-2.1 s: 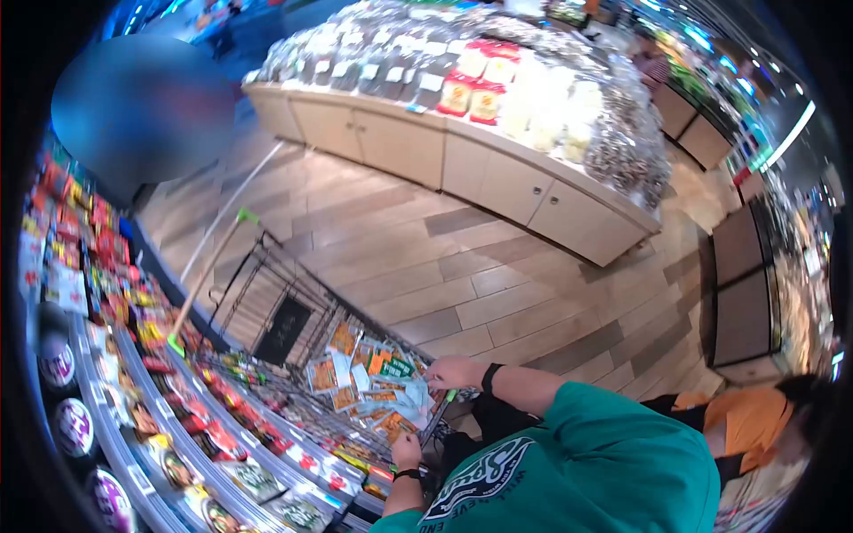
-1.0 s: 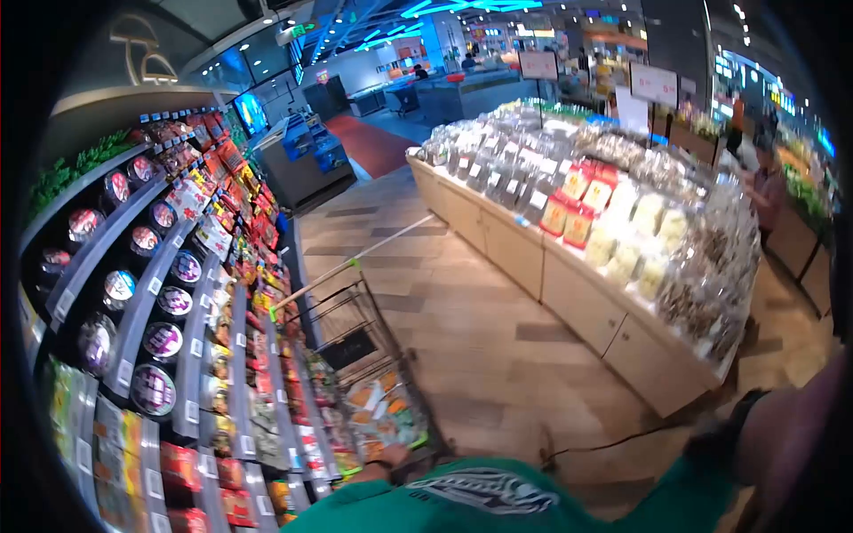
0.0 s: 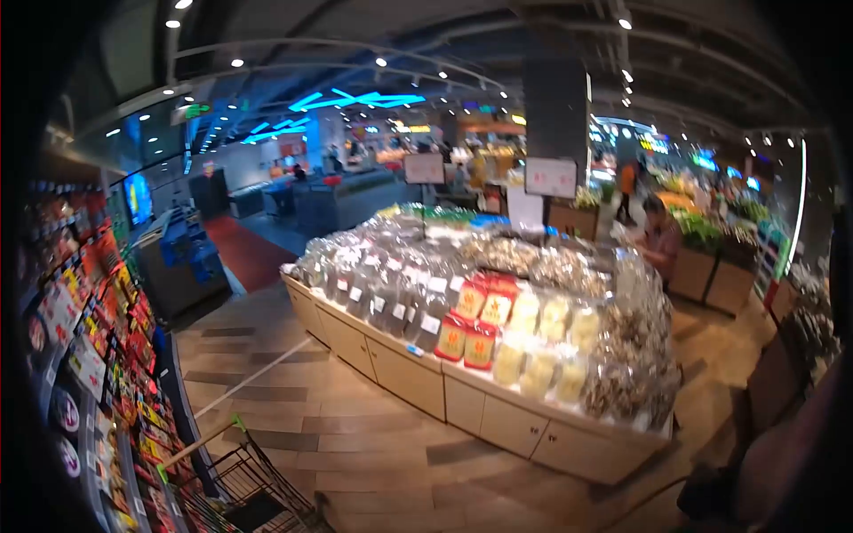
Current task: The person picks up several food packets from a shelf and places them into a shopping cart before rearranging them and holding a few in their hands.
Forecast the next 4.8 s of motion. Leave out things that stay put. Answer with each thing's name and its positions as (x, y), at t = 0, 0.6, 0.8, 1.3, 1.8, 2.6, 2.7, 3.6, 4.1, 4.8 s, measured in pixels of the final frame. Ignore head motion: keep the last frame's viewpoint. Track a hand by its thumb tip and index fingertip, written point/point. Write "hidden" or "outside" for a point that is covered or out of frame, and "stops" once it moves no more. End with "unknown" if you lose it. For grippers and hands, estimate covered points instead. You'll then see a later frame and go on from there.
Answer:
wire shopping cart with green corners: (247, 490) (262, 515) outside outside outside (279, 530) (277, 531) outside outside outside
right hand: (639, 525)/(645, 491) (285, 524)/(243, 523) (282, 489)/(268, 497) (285, 383)/(290, 388) (251, 463)/(239, 461) (276, 487)/(274, 483) stops

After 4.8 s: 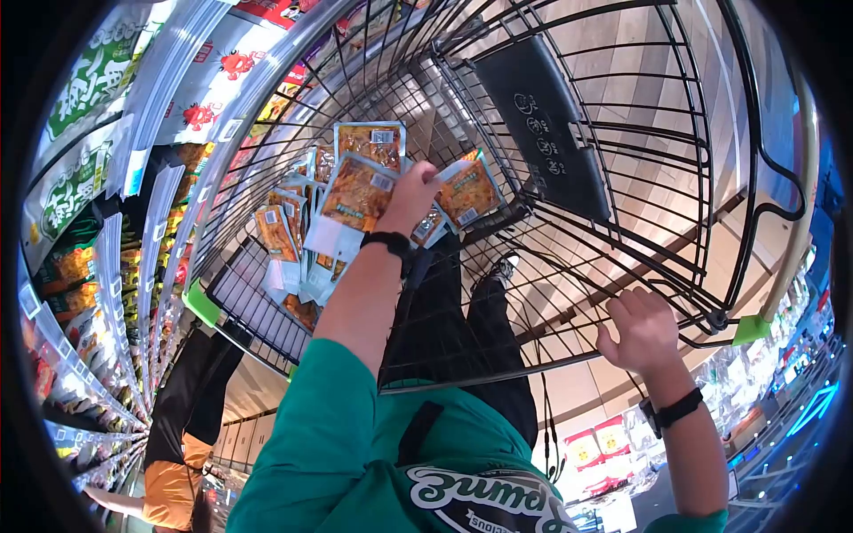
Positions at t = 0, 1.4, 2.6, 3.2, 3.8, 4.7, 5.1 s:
wire shopping cart with green corners: (473, 207) (443, 211) (420, 202) (420, 202) (441, 182) (440, 192) (456, 191)
light blue pickled vegetable packet: (352, 204) (352, 204) (352, 204) (352, 204) (352, 204) (346, 178) (338, 380)
light blue pickled vegetable packet: hidden (417, 210) (465, 477) (435, 470) (387, 125) stops
left hand: (439, 184)/(432, 176) (449, 221)/(433, 216) outside outside (359, 375)/(358, 374) (365, 379)/(356, 379) (345, 387)/(303, 365)
right hand: (609, 325)/(619, 317) (606, 325)/(616, 320) outside outside (490, 188)/(516, 158) (380, 202)/(388, 205) (382, 388)/(370, 380)

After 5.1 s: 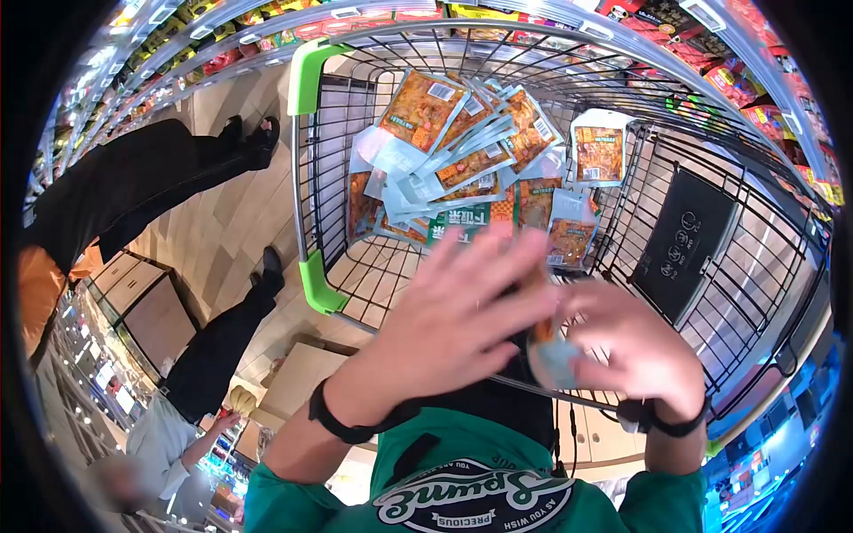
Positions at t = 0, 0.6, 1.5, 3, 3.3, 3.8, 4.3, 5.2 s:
wire shopping cart with green corners: (540, 207) (540, 207) (540, 207) (540, 207) (549, 231) (563, 232) (570, 227) (674, 309)
light blue pickled vegetable packet: (549, 326) (545, 278) (607, 145) stops
light blue pickled vegetable packet: (537, 193) (542, 202) (545, 207) (581, 215) (587, 222) (587, 245) (578, 231) (578, 231)
light blue pickled vegetable packet: (414, 120) (414, 120) (414, 120) (414, 120) (414, 120) (414, 120) (414, 120) (527, 461)
left hand: (503, 336)/(550, 283) (528, 286)/(526, 262) (537, 211)/(537, 194) (584, 250)/(580, 232) (603, 265)/(601, 237) (564, 288)/(561, 272) (448, 177)/(453, 192) outside
right hand: (578, 360)/(577, 346) outside (735, 498)/(719, 519) (633, 399)/(644, 388) (604, 401)/(615, 407) (607, 388)/(616, 390) (604, 386)/(613, 391) (634, 501)/(678, 436)

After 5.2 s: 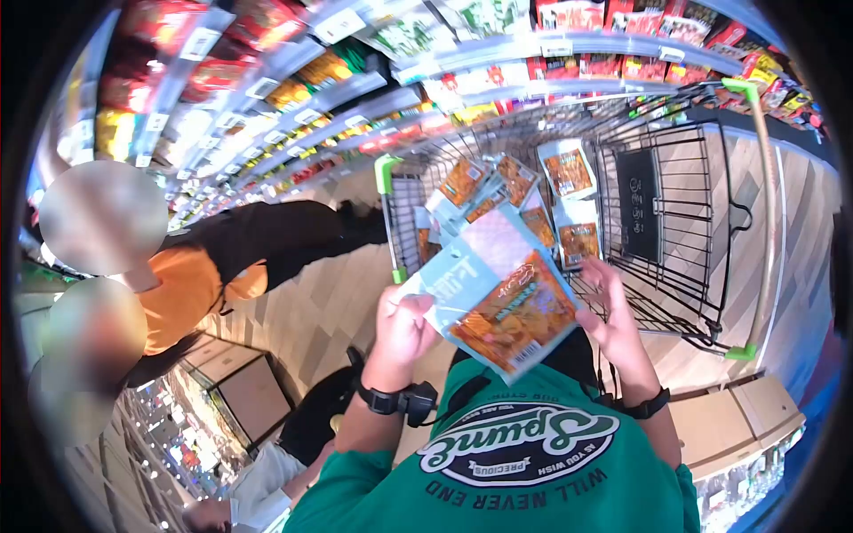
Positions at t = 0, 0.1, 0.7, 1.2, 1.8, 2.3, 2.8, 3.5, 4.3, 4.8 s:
wire shopping cart with green corners: (566, 213) (566, 213) (566, 213) (560, 221) (569, 215) (574, 222) (568, 214) (471, 389) (573, 213) (564, 223)
light blue pickled vegetable packet: (494, 293) (494, 302) (473, 375) (600, 258) (577, 236) (577, 236) (577, 236) hidden hidden hidden
light blue pickled vegetable packet: (457, 185) (457, 185) (457, 185) (457, 185) (457, 185) (455, 193) (438, 192) (518, 267) (584, 230) (584, 230)
left hand: (422, 304)/(441, 285) (405, 322)/(430, 307) (317, 440)/(334, 434) (444, 289)/(444, 288) (441, 245)/(442, 254) (444, 217)/(449, 222) (409, 219)/(414, 217) (291, 393)/(301, 389) (340, 337)/(338, 331) (410, 245)/(417, 245)
right hand: (576, 311)/(589, 265) (556, 359)/(557, 310) (474, 472)/(486, 428) (599, 319)/(608, 308) (611, 304)/(618, 307) (612, 306)/(620, 309) (612, 305)/(619, 304) (447, 429)/(448, 396) (641, 289)/(647, 283) (655, 280)/(654, 278)

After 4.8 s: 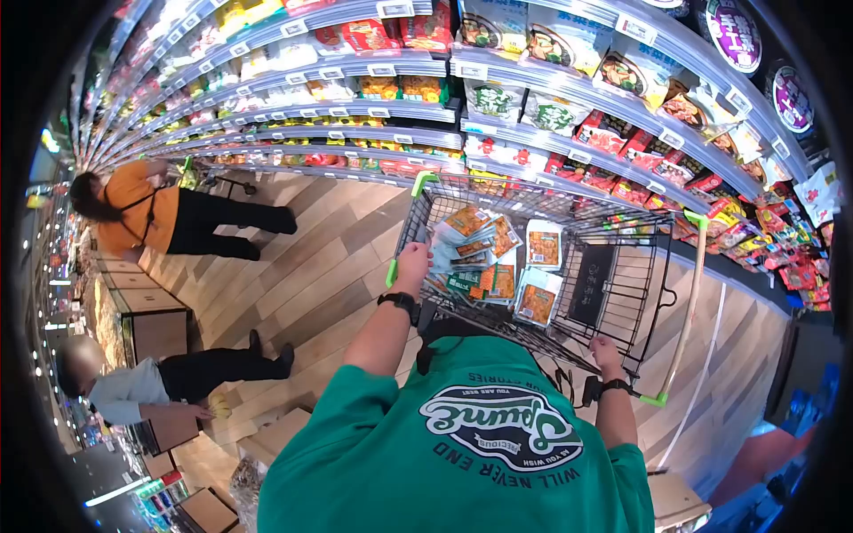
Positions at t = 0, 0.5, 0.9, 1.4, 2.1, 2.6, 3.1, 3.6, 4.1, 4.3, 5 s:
light blue pickled vegetable packet: (460, 225) (463, 217) (482, 210) (548, 317) (578, 364) (551, 290) (544, 281) stops
light blue pickled vegetable packet: hidden hidden (463, 218) (463, 218) (463, 218) (463, 218) (463, 218) (463, 219) (467, 218) (479, 212) (586, 285)
left hand: (426, 245)/(428, 248) (454, 232)/(454, 243) (471, 218)/(479, 217) (522, 261)/(552, 261) (578, 386)/(584, 370) (543, 293)/(533, 286) (455, 249)/(453, 255) (451, 236)/(447, 241) (457, 230)/(453, 234) (473, 214)/(468, 210) (585, 250)/(582, 256)
right hand: (592, 340)/(591, 340) (581, 393)/(584, 392) (566, 398)/(570, 397) (545, 352)/(544, 339) (610, 418)/(606, 406) (648, 416)/(644, 412) (679, 344)/(691, 340) (676, 339)/(675, 351) stops

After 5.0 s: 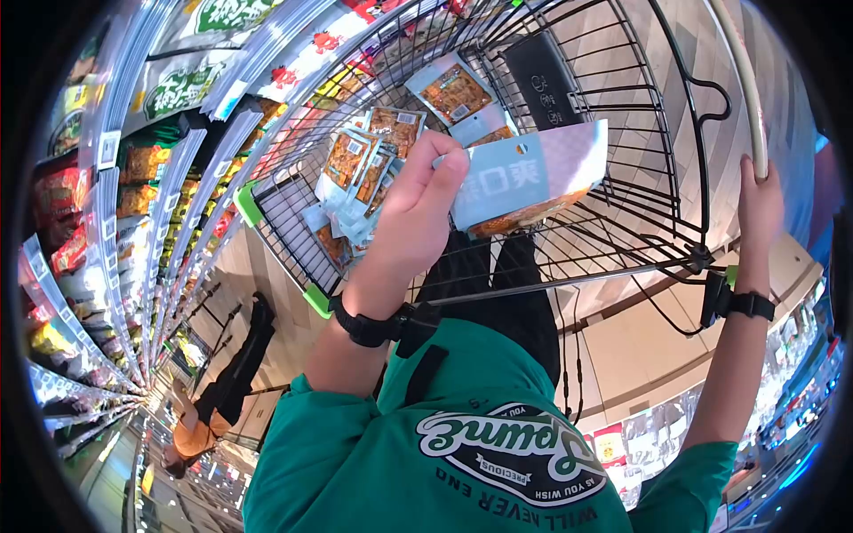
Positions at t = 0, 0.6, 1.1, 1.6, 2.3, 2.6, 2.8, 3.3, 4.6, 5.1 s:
light blue pickled vegetable packet: (485, 128) (485, 128) (485, 128) (490, 143) (461, 141) stops
light blue pickled vegetable packet: (526, 180) (507, 196) (438, 91) (438, 91) (438, 91) (438, 91) (438, 91) (438, 91) hidden hidden
light blue pickled vegetable packet: (343, 165) (343, 165) (343, 165) (343, 165) (333, 166) (322, 159) (357, 150) (424, 137) (446, 96) (446, 96)
light blue pickled vegetable packet: hidden hidden hidden hidden hidden hidden hidden (328, 150) (310, 166) (394, 123)
left hand: (454, 150)/(465, 160) (455, 163)/(464, 173) (413, 147)/(405, 137) (502, 194)/(497, 189) (327, 183)/(339, 186) (333, 164)/(337, 162) (353, 171)/(357, 162) (406, 169)/(411, 159) (304, 169)/(308, 169) (351, 140)/(353, 136)
right hand: (745, 155)/(756, 172) (744, 154)/(754, 166) (746, 152)/(757, 164) (750, 158)/(758, 166) (751, 156)/(760, 168) (752, 157)/(761, 170) (751, 158)/(761, 172) (750, 155)/(759, 170) (753, 155)/(764, 163) (750, 149)/(762, 156)

